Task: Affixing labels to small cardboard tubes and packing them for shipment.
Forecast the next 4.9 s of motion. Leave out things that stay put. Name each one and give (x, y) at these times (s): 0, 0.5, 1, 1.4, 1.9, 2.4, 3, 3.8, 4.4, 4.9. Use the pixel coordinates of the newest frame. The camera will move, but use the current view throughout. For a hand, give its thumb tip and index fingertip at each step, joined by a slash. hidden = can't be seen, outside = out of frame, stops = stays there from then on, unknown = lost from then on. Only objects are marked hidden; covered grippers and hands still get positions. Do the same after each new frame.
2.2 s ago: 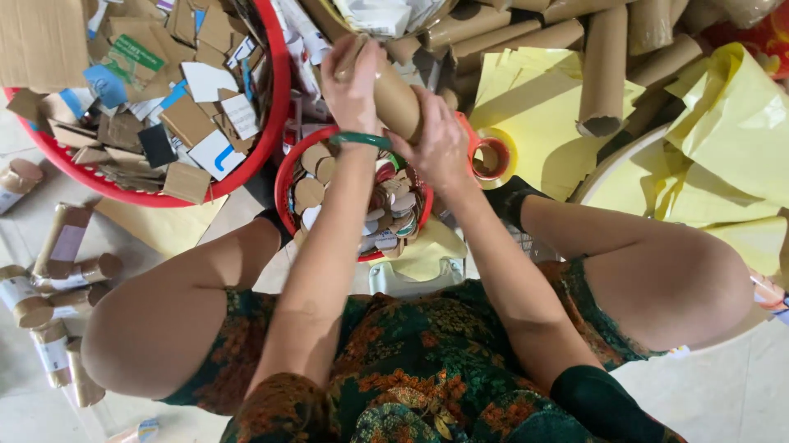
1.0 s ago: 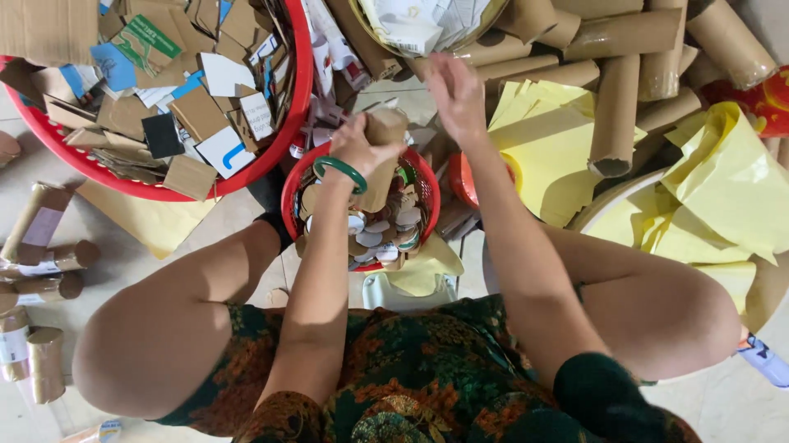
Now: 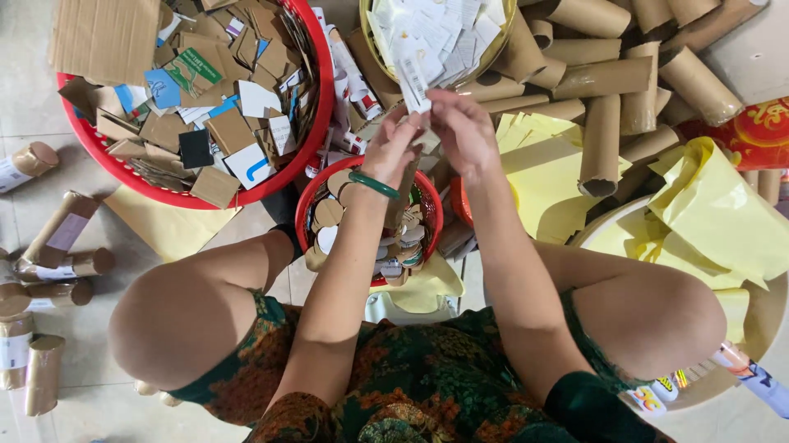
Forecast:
taped cardboard tube: (399, 197) (399, 197) (399, 197) (399, 197) (399, 197) (399, 197) (408, 177) (420, 152) (420, 151) (443, 161)
white barcode shipping label: (413, 84) (433, 105) (427, 106) (468, 107) (483, 115) (406, 104) (447, 130) (446, 143) (437, 145) (433, 154)
label backing paper: hidden hidden hidden hidden hidden (484, 134) (505, 122) stops
left hand: (419, 117)/(414, 110) (449, 138)/(438, 113) (448, 144)/(436, 115) (471, 153)/(463, 136) (468, 163)/(473, 151) (379, 120)/(384, 119) (455, 168)/(451, 151) (392, 133)/(415, 122) (419, 145)/(414, 125) (413, 144)/(440, 142)
right hand: (438, 109)/(430, 96) (479, 156)/(475, 157) (479, 165)/(475, 163) (483, 159)/(485, 160) (479, 162)/(480, 156) (513, 148)/(515, 149) (472, 143)/(468, 137) (478, 151)/(478, 141) (469, 154)/(474, 145) (455, 169)/(465, 136)

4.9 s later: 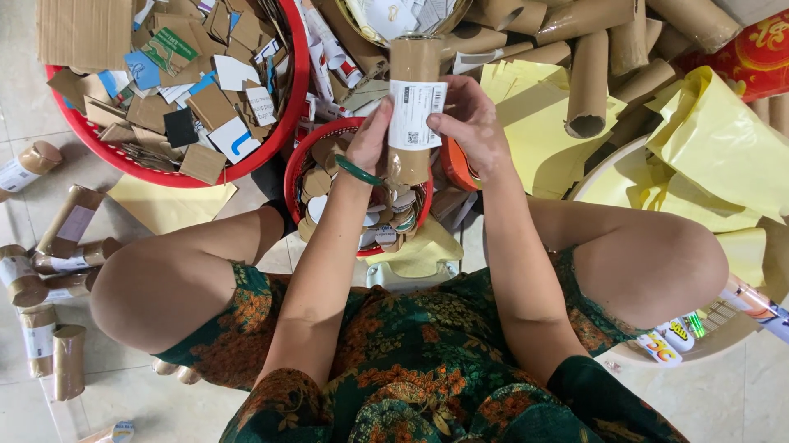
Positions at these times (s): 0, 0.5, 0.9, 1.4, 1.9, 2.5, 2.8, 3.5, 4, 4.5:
taped cardboard tube: (412, 111) (414, 105) (380, 105) (383, 92) (410, 33) (207, 282) (127, 380) stops
white barcode shipping label: (417, 114) (414, 112) (393, 121) (385, 100) (414, 35) (236, 248) (124, 383) (124, 383) hidden hidden
rolled red and white sticker sheet: hidden hidden hidden hidden hidden (343, 94) (338, 93) (377, 101) (391, 116) (375, 92)
left hand: (385, 100)/(415, 96) (415, 109)/(424, 100) (383, 99)/(384, 92) (363, 99)/(379, 92) (389, 124)/(408, 121) (351, 135)/(356, 127) (336, 133)/(335, 126) (378, 103)/(383, 90) (395, 124)/(401, 115) (400, 119)/(358, 80)
right hand: (428, 121)/(438, 85) (434, 98)/(428, 82) (401, 149)/(408, 89) (420, 126)/(426, 108) (445, 86)/(448, 71) (353, 96)/(347, 71) (342, 100)/(341, 94) (390, 108)/(392, 102) (457, 15)/(460, 11) (389, 98)/(388, 86)

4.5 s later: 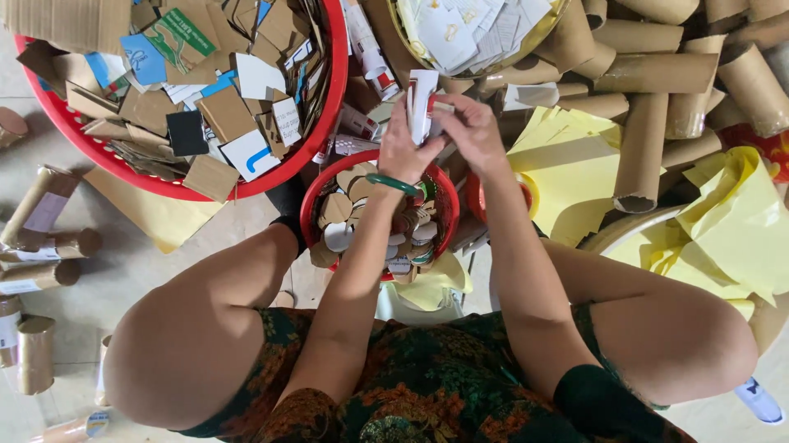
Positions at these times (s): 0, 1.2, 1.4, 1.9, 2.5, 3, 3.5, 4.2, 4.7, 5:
rolled red and white sticker sheet: (420, 106) (392, 104) (377, 95) (425, 112) (541, 126) (461, 61) (356, 93) (371, 88) (386, 98) (385, 97)
open cardboard tube: (570, 34) (580, 45) (597, 52) (570, 33) (604, 42) stops
open cardboard tube: hidden hidden hidden hidden (614, 8) (724, 41) (388, 173) (388, 162) stops
left hand: (441, 139)/(406, 90) (386, 98)/(391, 84) (367, 91)/(376, 80) (422, 106)/(428, 90) (541, 124)/(539, 105) (455, 57)/(457, 36) (348, 90)/(356, 76) (360, 80)/(371, 72) (378, 86)/(388, 76) (380, 85)/(384, 68)
right hand: (436, 116)/(435, 101) (587, 71)/(620, 65) (619, 88)/(645, 85) (599, 70)/(620, 57) (631, 27)/(630, 1) (706, 39)/(730, 40) (409, 138)/(411, 131) (497, 56)/(506, 25) (428, 146)/(428, 143) (415, 170)/(408, 156)

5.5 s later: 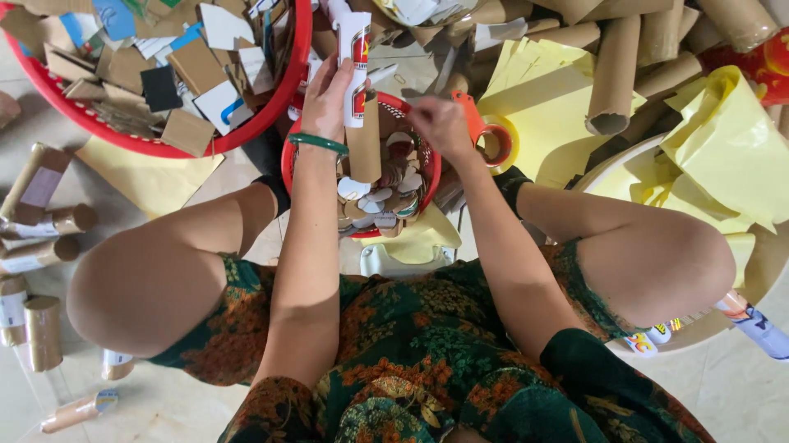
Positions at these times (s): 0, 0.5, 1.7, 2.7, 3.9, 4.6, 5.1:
rolled red and white sticker sheet: (355, 69) (464, 113) (426, 57) (466, 13) hidden hidden hidden
yellow paper sheet: (542, 108) (542, 108) (446, 40) (396, 12) (352, 41) (309, 37) (310, 56)
left hand: (348, 63)/(353, 50) (462, 107)/(461, 93) (414, 58)/(422, 37) (415, 70)/(423, 42) (354, 64)/(358, 32) (347, 49)/(343, 29) (358, 51)/(331, 33)
right hand: (414, 115)/(416, 111) (533, 63)/(545, 37) (542, 12)/(542, 16) (455, 48)/(478, 2) (385, 105)/(373, 33) (372, 113)/(378, 75) (373, 126)/(368, 64)

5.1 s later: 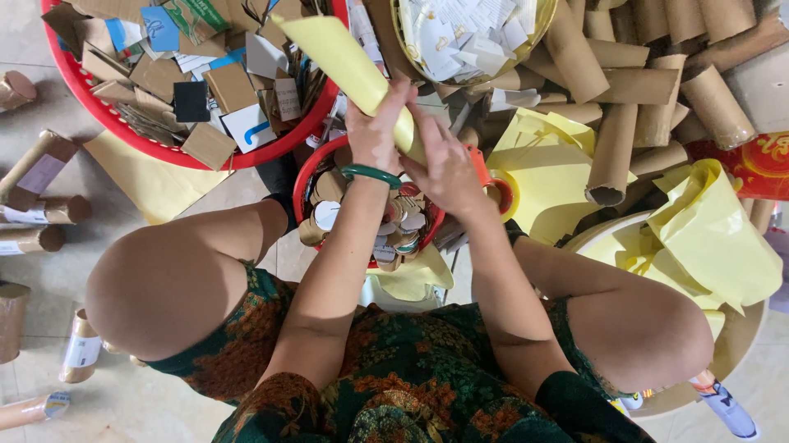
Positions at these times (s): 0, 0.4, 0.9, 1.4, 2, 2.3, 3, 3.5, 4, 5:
open cardboard tube: (390, 167) (390, 167) (390, 167) (390, 167) (390, 167) (376, 168) (487, 116) (490, 109) (490, 109) (472, 117)
yellow paper sheet: (364, 86) (377, 109) (380, 100) (355, 102) (330, 87) (298, 82) (461, 56) (487, 99) (488, 108) (470, 115)
left hand: (404, 88)/(378, 69) (368, 77)/(373, 76) (394, 86)/(393, 80) (352, 77)/(351, 74) (351, 71)/(339, 61) (329, 72)/(306, 65) (471, 66)/(456, 51) (467, 125)/(469, 91) (449, 135)/(456, 92) (442, 123)/(451, 104)
right hand: (408, 156)/(415, 102) (445, 140)/(424, 123) (418, 135)/(427, 124) (425, 134)/(425, 130) (402, 131)/(424, 122) (367, 165)/(395, 118) (454, 145)/(463, 91) (461, 123)/(493, 83) (482, 128)/(487, 116) (464, 122)/(472, 114)

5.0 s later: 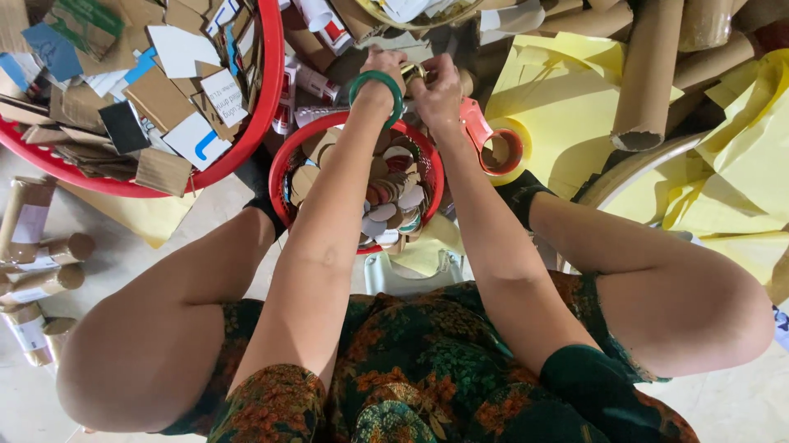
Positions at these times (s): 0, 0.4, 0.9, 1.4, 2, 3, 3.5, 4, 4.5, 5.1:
open cardboard tube: (413, 81) (405, 83) (396, 82) stops
yellow paper sheet: (413, 76) (405, 81) (395, 79) (395, 79) (395, 79) (395, 79) (395, 79) (395, 79) hidden hidden
orange tape dispenser: (492, 143) (492, 143) (476, 126) (470, 100) (473, 82) (443, 103) (474, 121) (470, 122) (465, 122) (456, 120)
red and white cardboard disc: hidden hidden hidden hidden (381, 109) (388, 94) (392, 85) (389, 86) (399, 72) (399, 72)
left hand: (396, 84)/(403, 57) (407, 65)/(410, 53) (369, 72)/(364, 74) (372, 152)/(369, 135) (366, 106)/(364, 102) (385, 50)/(389, 50) (333, 58)/(328, 47) (331, 61)/(327, 52) (346, 29)/(340, 17) (384, 42)/(358, 24)
right hand: (417, 80)/(425, 68) (415, 73)/(424, 64) (447, 133)/(466, 101) (454, 140)/(487, 87) (472, 119)/(503, 79) (463, 155)/(466, 91) (489, 159)/(493, 103) (482, 157)/(486, 104) (474, 154)/(481, 103) (467, 149)/(476, 100)

